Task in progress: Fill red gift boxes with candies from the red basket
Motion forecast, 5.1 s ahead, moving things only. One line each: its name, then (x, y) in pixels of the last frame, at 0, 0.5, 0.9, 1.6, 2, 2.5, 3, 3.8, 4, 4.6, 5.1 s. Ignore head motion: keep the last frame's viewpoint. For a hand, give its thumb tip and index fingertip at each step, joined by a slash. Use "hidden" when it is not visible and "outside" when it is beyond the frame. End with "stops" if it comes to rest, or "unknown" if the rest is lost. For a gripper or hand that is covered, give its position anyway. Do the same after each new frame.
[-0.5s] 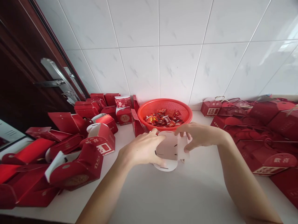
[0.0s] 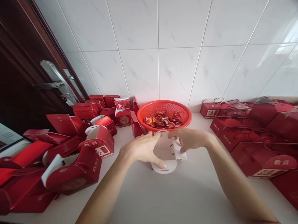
left hand: (166, 169)/(161, 137) (171, 155)/(172, 138) (157, 118)/(160, 118) (166, 131)/(167, 124) (166, 125)/(165, 123) (163, 116)/(168, 114) unknown
right hand: (182, 152)/(170, 140) (174, 119)/(174, 119) (172, 121)/(171, 121) (169, 116)/(169, 115) (170, 114)/(170, 113) (172, 115)/(171, 112) (172, 114)/(171, 112) (172, 114)/(171, 112) (172, 116)/(169, 112) (170, 115)/(171, 113) (171, 111)/(173, 112)

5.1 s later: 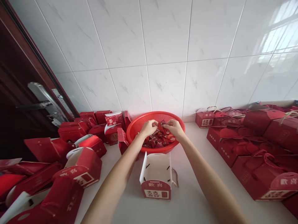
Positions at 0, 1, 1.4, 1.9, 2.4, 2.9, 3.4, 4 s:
left hand: (156, 128)/(158, 126) (154, 144)/(153, 139) (156, 139)/(161, 133) (163, 129)/(164, 121) (162, 128)/(161, 121) (163, 123)/(159, 121) (165, 126)/(165, 126) (163, 122)/(162, 123)

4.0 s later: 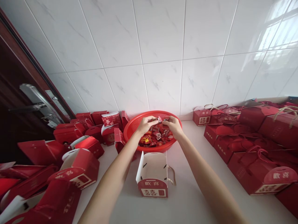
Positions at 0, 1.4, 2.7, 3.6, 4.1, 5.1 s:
handful of wrapped candies: (163, 123) (167, 122) (169, 119) stops
left hand: (159, 121)/(159, 122) (161, 120)/(154, 126) (161, 136)/(162, 132) (164, 131)/(165, 133) (162, 119)/(162, 114) unknown
right hand: (161, 122)/(165, 121) (165, 117)/(166, 119) (170, 115)/(172, 115) (170, 115)/(170, 115) (169, 116)/(170, 117) (171, 115)/(172, 117)

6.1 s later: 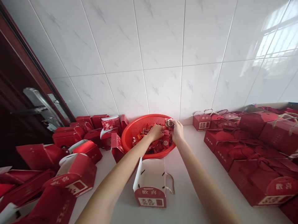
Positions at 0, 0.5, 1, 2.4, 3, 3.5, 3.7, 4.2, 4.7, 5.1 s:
handful of wrapped candies: (169, 124) (170, 124) (171, 124) (153, 129) (165, 130) (163, 143) (164, 145) (169, 138) (169, 142) (170, 141)
red jujube snack packet: hidden hidden hidden (141, 128) (151, 142) (148, 145) (148, 145) (152, 137) (152, 140) (152, 144)
left hand: (162, 133)/(164, 135) (165, 136)/(164, 135) (163, 122)/(161, 126) (142, 123)/(146, 126) (151, 139)/(156, 132) (147, 139)/(150, 129) (148, 139)/(151, 128) (152, 138)/(151, 122) (151, 142)/(152, 124) (150, 148)/(153, 132)
right hand: (171, 120)/(172, 122) (171, 120)/(172, 122) (172, 120)/(174, 122) (146, 124)/(151, 130) (157, 116)/(162, 124) (150, 135)/(154, 142) (149, 138)/(156, 145) (155, 130)/(161, 135) (154, 134)/(161, 140) (157, 133)/(158, 137)

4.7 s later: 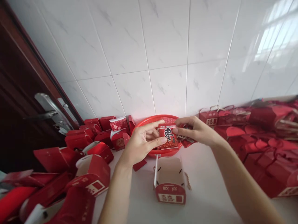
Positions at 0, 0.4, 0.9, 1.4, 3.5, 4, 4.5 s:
handful of wrapped candies: (186, 137) (187, 135) (182, 133) (172, 142) (171, 178) (171, 178) hidden
red jujube snack packet: (168, 136) (168, 140) (171, 176) (171, 176) hidden hidden hidden
left hand: (169, 137)/(165, 120) (167, 143)/(167, 129) (168, 164)/(172, 155) (166, 147)/(170, 144) (160, 183)/(150, 172) (164, 185)/(160, 168) unknown
right hand: (171, 130)/(178, 135) (174, 129)/(173, 132) (171, 128)/(171, 134) (163, 135)/(163, 136) (167, 146)/(164, 149) (180, 162)/(174, 162) (178, 169)/(171, 159)

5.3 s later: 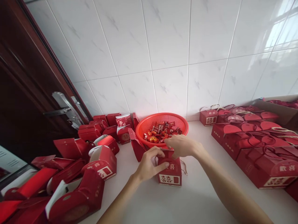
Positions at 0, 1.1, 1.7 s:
left hand: (168, 163)/(164, 159) (163, 157)/(170, 158) (159, 151)/(162, 154)
right hand: (174, 156)/(170, 151) (172, 158)/(173, 162) (173, 157)/(170, 160)

